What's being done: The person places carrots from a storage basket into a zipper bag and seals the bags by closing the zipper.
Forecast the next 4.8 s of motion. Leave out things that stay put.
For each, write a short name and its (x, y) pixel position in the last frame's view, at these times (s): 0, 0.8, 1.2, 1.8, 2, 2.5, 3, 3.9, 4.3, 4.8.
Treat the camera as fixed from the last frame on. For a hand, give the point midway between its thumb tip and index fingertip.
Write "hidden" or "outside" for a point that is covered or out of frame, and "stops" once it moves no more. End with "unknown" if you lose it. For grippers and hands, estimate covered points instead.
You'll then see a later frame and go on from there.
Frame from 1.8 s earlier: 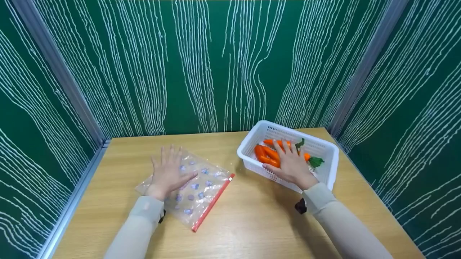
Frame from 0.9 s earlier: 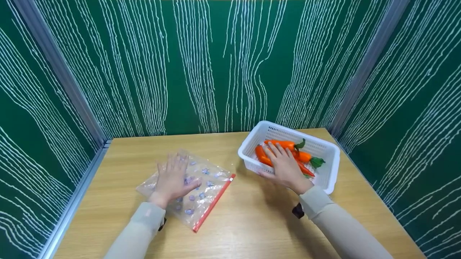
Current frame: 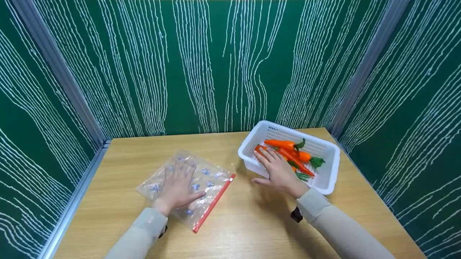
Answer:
clear zipper bag with red seal: (189, 190) (189, 190) (189, 190) (189, 190) (189, 190) (188, 187) (187, 186) (188, 181) stops
right hand: (262, 164) (257, 170) (254, 173) (251, 180) (251, 181) (251, 182) (251, 183) (246, 181) (240, 182) (234, 183)

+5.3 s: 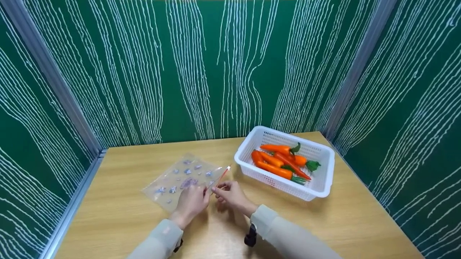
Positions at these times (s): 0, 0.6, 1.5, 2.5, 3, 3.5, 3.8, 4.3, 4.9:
left hand: (218, 191) (218, 189) (219, 185) (215, 175) (212, 174) (216, 180) stops
right hand: (222, 188) (225, 192) (229, 193) (234, 196) (236, 196) (235, 196) (238, 192) (242, 176) (253, 161)

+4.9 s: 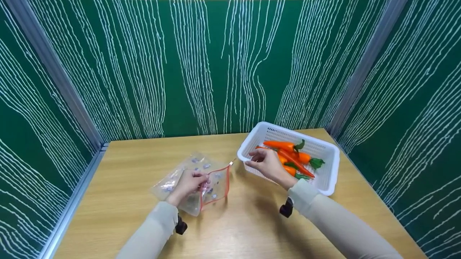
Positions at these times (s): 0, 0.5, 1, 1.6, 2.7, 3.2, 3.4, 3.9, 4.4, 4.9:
orange carrot with thin green stalks: (284, 168) (284, 168) (284, 168) (284, 168) (284, 168) (278, 166) (278, 166) (278, 166) (280, 164) (280, 156)
right hand: (256, 157) (266, 152) (274, 152) (281, 155) (292, 166) (296, 168) (296, 169) (297, 171) (293, 164) (295, 160)

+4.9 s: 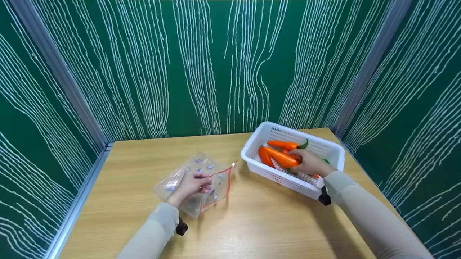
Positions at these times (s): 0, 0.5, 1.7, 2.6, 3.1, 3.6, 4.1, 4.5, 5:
orange carrot with thin green stalks: (283, 158) (283, 152) (267, 161) (250, 177) (245, 185) (241, 190) (239, 194) (236, 195) (230, 193)
right hand: (298, 161) (297, 157) (281, 164) (267, 180) (262, 188) (261, 191) (257, 193) stops

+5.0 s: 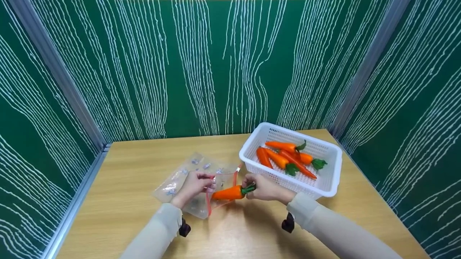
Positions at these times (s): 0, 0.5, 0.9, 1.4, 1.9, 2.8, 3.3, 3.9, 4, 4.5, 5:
orange carrot with thin green stalks: (229, 194) (224, 192) (218, 193) (209, 195) (203, 197) stops
right hand: (253, 191) (250, 188) (242, 189) (238, 192) (231, 195) (238, 186) (246, 174) (258, 162) (262, 160) (271, 156) (274, 156)

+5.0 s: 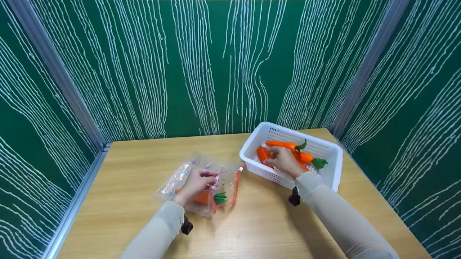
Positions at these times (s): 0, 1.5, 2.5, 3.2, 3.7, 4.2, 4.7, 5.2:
red-orange pepper with short stem: (264, 156) (264, 158) (269, 165) (271, 159) (272, 155) (269, 155) (266, 157) (261, 160)
right hand: (274, 155) (285, 157) (290, 167) (288, 162) (288, 158) (285, 159) (282, 160) (278, 164)

